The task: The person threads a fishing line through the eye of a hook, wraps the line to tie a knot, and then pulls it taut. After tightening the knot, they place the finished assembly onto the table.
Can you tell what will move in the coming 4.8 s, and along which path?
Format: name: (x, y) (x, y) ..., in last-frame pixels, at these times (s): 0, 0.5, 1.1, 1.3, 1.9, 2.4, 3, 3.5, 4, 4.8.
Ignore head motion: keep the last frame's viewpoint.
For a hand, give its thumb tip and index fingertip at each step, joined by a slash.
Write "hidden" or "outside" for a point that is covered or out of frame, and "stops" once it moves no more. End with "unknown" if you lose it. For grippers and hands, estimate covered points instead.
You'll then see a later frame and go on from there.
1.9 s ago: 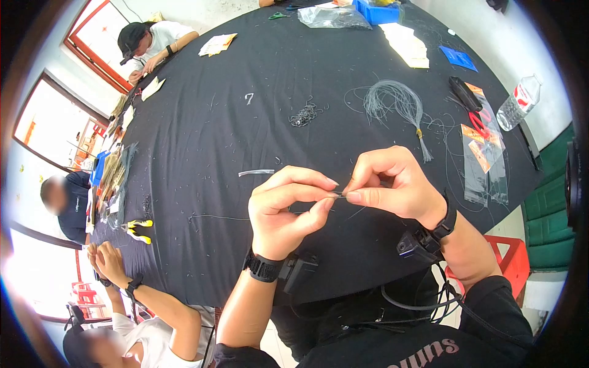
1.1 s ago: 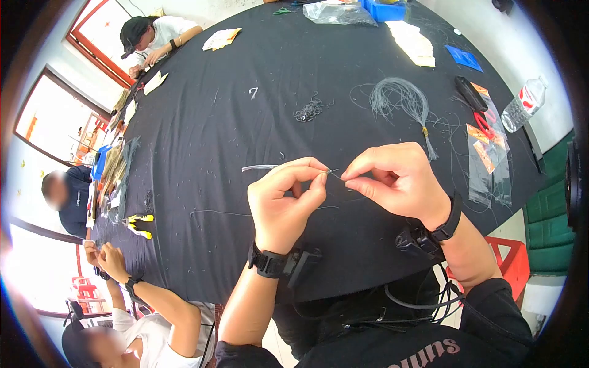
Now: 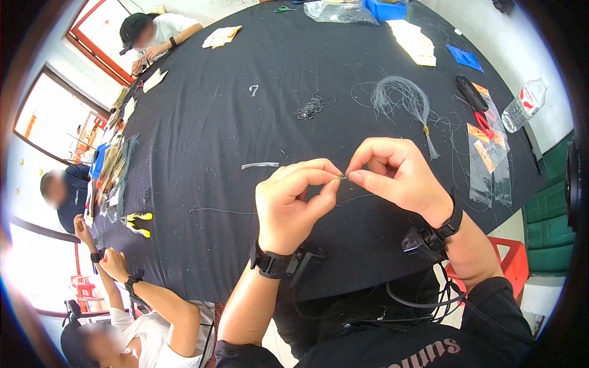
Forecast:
small fishing hook: (341, 178) (343, 178) (332, 170) (333, 169) (339, 174) (345, 180) (340, 177) (335, 173) (350, 186) (343, 178)
thin fishing line strand: (357, 198) (359, 198) (352, 200) (352, 200) (357, 199) (362, 197) (372, 207) (350, 204) (365, 202) (368, 223)

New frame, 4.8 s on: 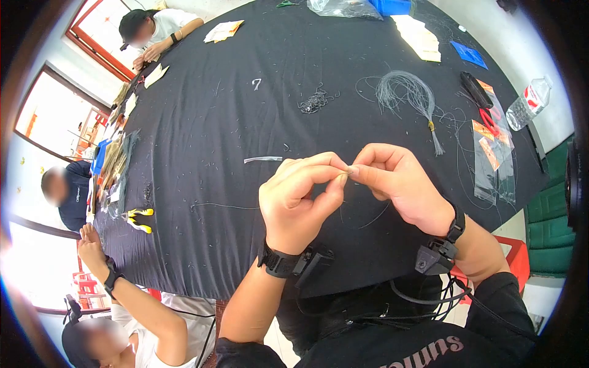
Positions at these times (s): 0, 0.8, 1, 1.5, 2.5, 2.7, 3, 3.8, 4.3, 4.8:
small fishing hook: (349, 172) (358, 181) (357, 180) (350, 172) (334, 160) (337, 164) (342, 169) (359, 183) (347, 171) (355, 182)
thin fishing line strand: (374, 219) (374, 193) (375, 195) (379, 207) (342, 194) (339, 199) (341, 178) (376, 204) (364, 231) (371, 209)
left hand: (336, 177)/(337, 176) (345, 185)/(346, 181) (343, 184)/(345, 180) (337, 178)/(339, 175) (323, 165)/(325, 163) (325, 172)/(324, 168) (330, 177)/(329, 173) (343, 184)/(345, 183) (332, 175)/(332, 176) (348, 185)/(346, 183)
right hand: (353, 171)/(354, 175) (363, 168)/(364, 164) (364, 166)/(368, 162) (357, 165)/(369, 171) (352, 182)/(348, 175) (353, 188)/(347, 181) (356, 194)/(351, 183) (363, 165)/(381, 160) (346, 181)/(357, 184) (362, 180)/(365, 177)

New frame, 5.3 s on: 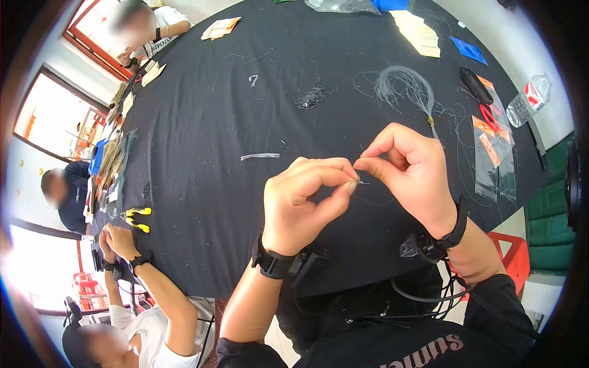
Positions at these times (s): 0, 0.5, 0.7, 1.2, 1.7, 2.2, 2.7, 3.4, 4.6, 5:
small fishing hook: (359, 182) (348, 168) (340, 161) (363, 185) (348, 166) (334, 154) (363, 182) (346, 162) (350, 163) (354, 168)
thin fishing line strand: (373, 203) (353, 200) (340, 178) (375, 203) (356, 190) (338, 169) (374, 202) (351, 186) (355, 161) (359, 167)
left hand: (343, 184)/(345, 182) (334, 173)/(335, 173) (329, 166)/(328, 166) (348, 187)/(351, 182) (337, 173)/(338, 167) (322, 161)/(324, 160) (355, 186)/(353, 180) (336, 165)/(337, 160) (338, 166)/(343, 164) (345, 170)/(349, 168)
right hand: (362, 163)/(372, 157) (350, 173)/(359, 172) (348, 189)/(354, 185) (363, 165)/(370, 160) (360, 163)/(372, 163) (347, 185)/(351, 181) (361, 166)/(364, 162) (356, 164)/(367, 164) (355, 169)/(362, 154) (361, 166)/(368, 162)

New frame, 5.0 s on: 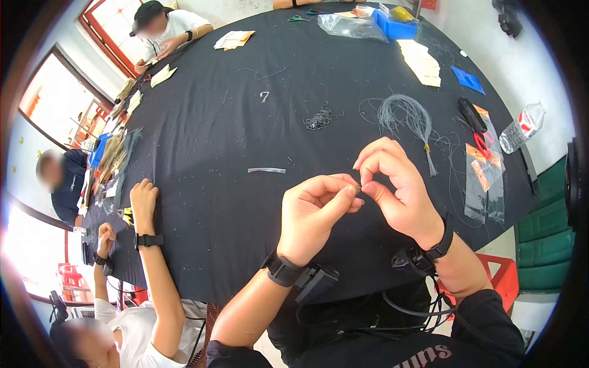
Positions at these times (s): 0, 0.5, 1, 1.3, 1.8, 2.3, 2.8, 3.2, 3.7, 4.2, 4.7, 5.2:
small fishing hook: (358, 187) (360, 190) (360, 189) (358, 187) (350, 183) (342, 182) (345, 183) (356, 195) stops
thin fishing line strand: (362, 187) (364, 190) (365, 189) (366, 187) (387, 161) (410, 157) (376, 179) (360, 195) stops
left hand: (350, 188)/(353, 187) (352, 188)/(355, 189) (352, 190)/(354, 189) (351, 188)/(353, 187) (338, 182)/(341, 185) (333, 181)/(335, 184) (335, 184)/(335, 190) (345, 200)/(342, 198) stops
right hand: (363, 186)/(371, 183) (368, 186)/(373, 182) (370, 186)/(375, 183) (373, 184)/(379, 180) (447, 114)/(435, 117) (508, 112)/(502, 107) (481, 103)/(481, 93) (363, 196)/(363, 195) (369, 195)/(366, 197) (367, 200)/(364, 199) (366, 202)/(361, 196) (363, 203)/(360, 195)

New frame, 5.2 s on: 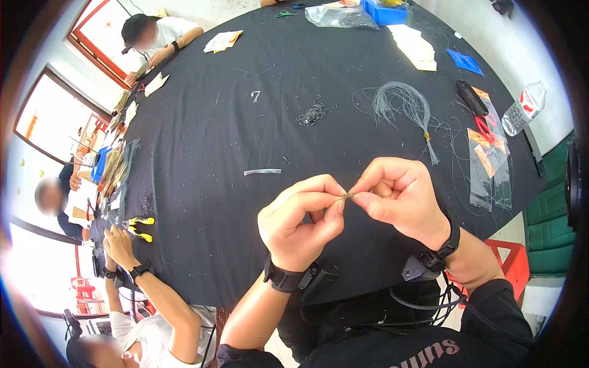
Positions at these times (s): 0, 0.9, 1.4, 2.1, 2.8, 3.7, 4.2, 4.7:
thin fishing line strand: (351, 195) (350, 194) (352, 198) (353, 198) (352, 198) (355, 174) (353, 187) (350, 193)
right hand: (358, 202)/(353, 194) (358, 200)/(356, 194) (364, 194)/(361, 200) (363, 193)/(358, 199) (363, 200)/(359, 196) (361, 191)/(359, 188) (363, 193)/(358, 188) (359, 195)/(356, 192)

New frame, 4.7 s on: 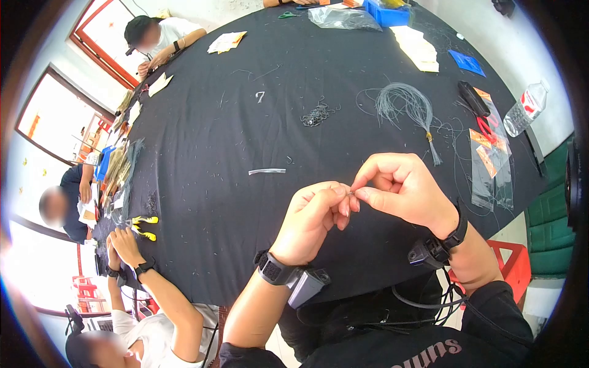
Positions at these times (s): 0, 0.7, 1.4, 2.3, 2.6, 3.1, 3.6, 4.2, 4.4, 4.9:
small fishing hook: (351, 193) (351, 196) (337, 192) (233, 226) (205, 234) stops
thin fishing line strand: (353, 192) (367, 190) (336, 191) (266, 209) stops
thin fishing line strand: hidden hidden hidden hidden hidden (432, 127) (454, 124) (368, 225) (353, 246) (341, 271)
left hand: (337, 186)/(339, 212) (340, 187)/(340, 214) (331, 187)/(339, 208) (200, 236)/(197, 256) (351, 223)/(333, 208) (445, 180)/(437, 148) (445, 140)/(441, 132) (347, 143)/(369, 145) (345, 151)/(368, 156) (326, 150)/(353, 147)
right hand: (363, 194)/(360, 191) (360, 199)/(359, 193) (360, 195)/(358, 191) (434, 130)/(435, 121) (430, 126)/(431, 124) (432, 115)/(433, 116) (465, 99)/(462, 102) (397, 297)/(396, 294) (376, 312)/(377, 307) (363, 96)/(350, 101)

